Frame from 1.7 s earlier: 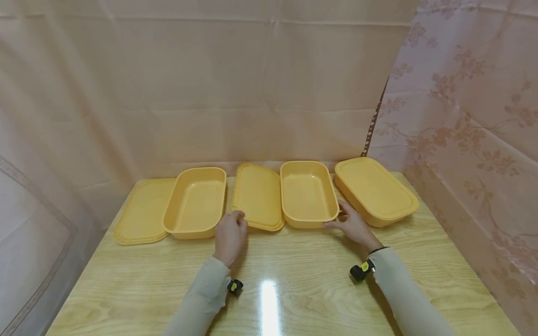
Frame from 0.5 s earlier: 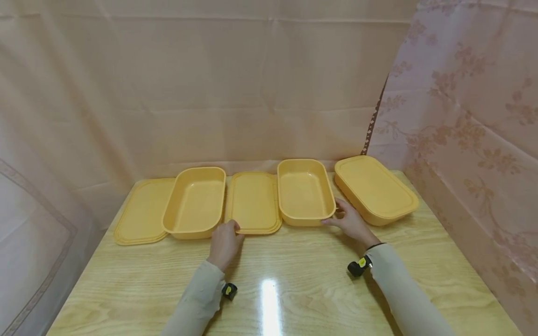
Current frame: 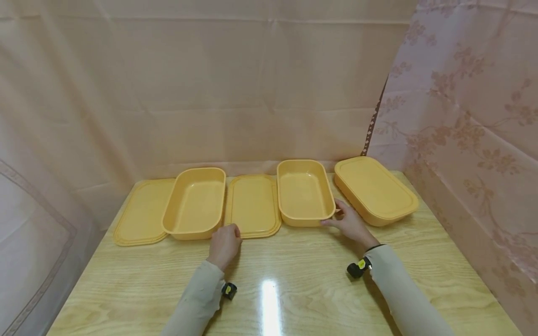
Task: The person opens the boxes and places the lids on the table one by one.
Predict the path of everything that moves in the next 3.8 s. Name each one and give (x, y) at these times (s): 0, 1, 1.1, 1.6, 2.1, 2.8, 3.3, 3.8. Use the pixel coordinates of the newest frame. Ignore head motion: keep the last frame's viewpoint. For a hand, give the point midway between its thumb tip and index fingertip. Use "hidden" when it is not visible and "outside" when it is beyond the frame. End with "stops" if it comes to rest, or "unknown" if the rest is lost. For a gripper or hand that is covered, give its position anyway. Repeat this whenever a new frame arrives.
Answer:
left hand: (240, 238) (255, 229) (258, 226) (270, 213) (278, 209) (281, 208) stops

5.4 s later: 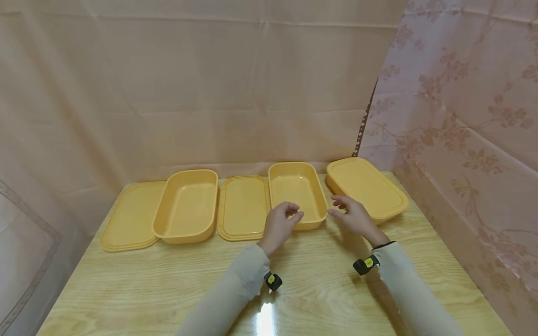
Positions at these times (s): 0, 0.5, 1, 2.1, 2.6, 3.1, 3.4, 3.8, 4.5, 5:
left hand: (302, 211) (312, 212) (323, 219) (340, 226) (350, 226) (349, 220) (353, 222) (355, 222) (356, 221) (356, 217)
right hand: (330, 204) (333, 201) (336, 198) (352, 196) (362, 195) (376, 195) (387, 193) (400, 194) (399, 199) (395, 200)

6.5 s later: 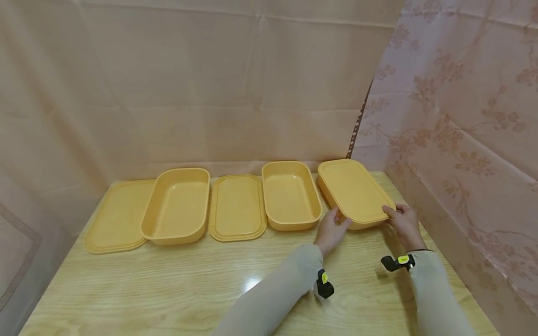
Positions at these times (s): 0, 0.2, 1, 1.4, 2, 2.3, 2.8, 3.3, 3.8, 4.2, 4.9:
yellow plastic box: (353, 200) (352, 200) (346, 200) (344, 201) (341, 200) stops
yellow plastic lid: (356, 191) (354, 191) (348, 193) (345, 193) stops
left hand: (345, 212) (342, 213) (336, 216) (333, 216) (329, 215) (327, 215) (327, 214) (326, 215) stops
right hand: (386, 206) (384, 207) (379, 208) (374, 207) (372, 207) (371, 208) (370, 211) (372, 213) (372, 213) (370, 212) (369, 205)

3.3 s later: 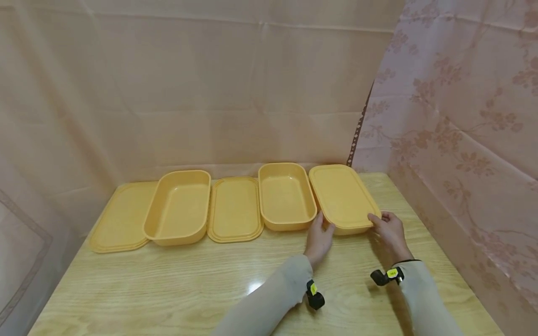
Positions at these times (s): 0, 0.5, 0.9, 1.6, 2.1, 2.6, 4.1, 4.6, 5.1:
right hand: (374, 215) (374, 214) (371, 214) (370, 207) (360, 208) (350, 214) (342, 224) stops

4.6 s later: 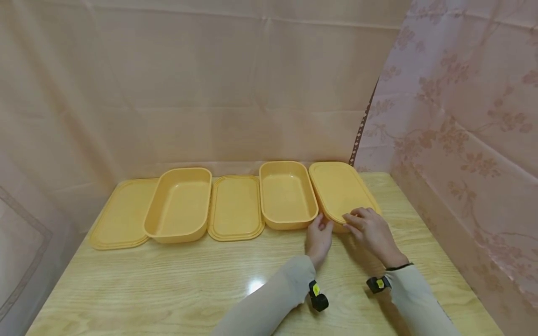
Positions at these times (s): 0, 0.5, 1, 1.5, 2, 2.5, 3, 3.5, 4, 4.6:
yellow plastic lid: (345, 193) (345, 192) (345, 190) (346, 186) (347, 183) (351, 180) (355, 176) (364, 176) (372, 176) (379, 174)
right hand: (345, 221) (347, 221) (349, 219) (352, 216) (356, 211) (362, 207) (372, 200) (383, 198) (393, 196) (406, 193)

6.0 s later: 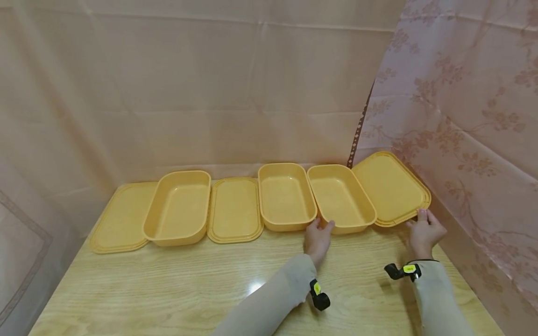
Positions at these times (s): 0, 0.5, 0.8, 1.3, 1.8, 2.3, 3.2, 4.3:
yellow plastic lid: (391, 189) (390, 192) (389, 194) (387, 198) (385, 200) stops
right hand: (420, 206) (418, 211) (415, 215) (409, 224) (410, 230) (411, 230) (405, 233) (385, 217)

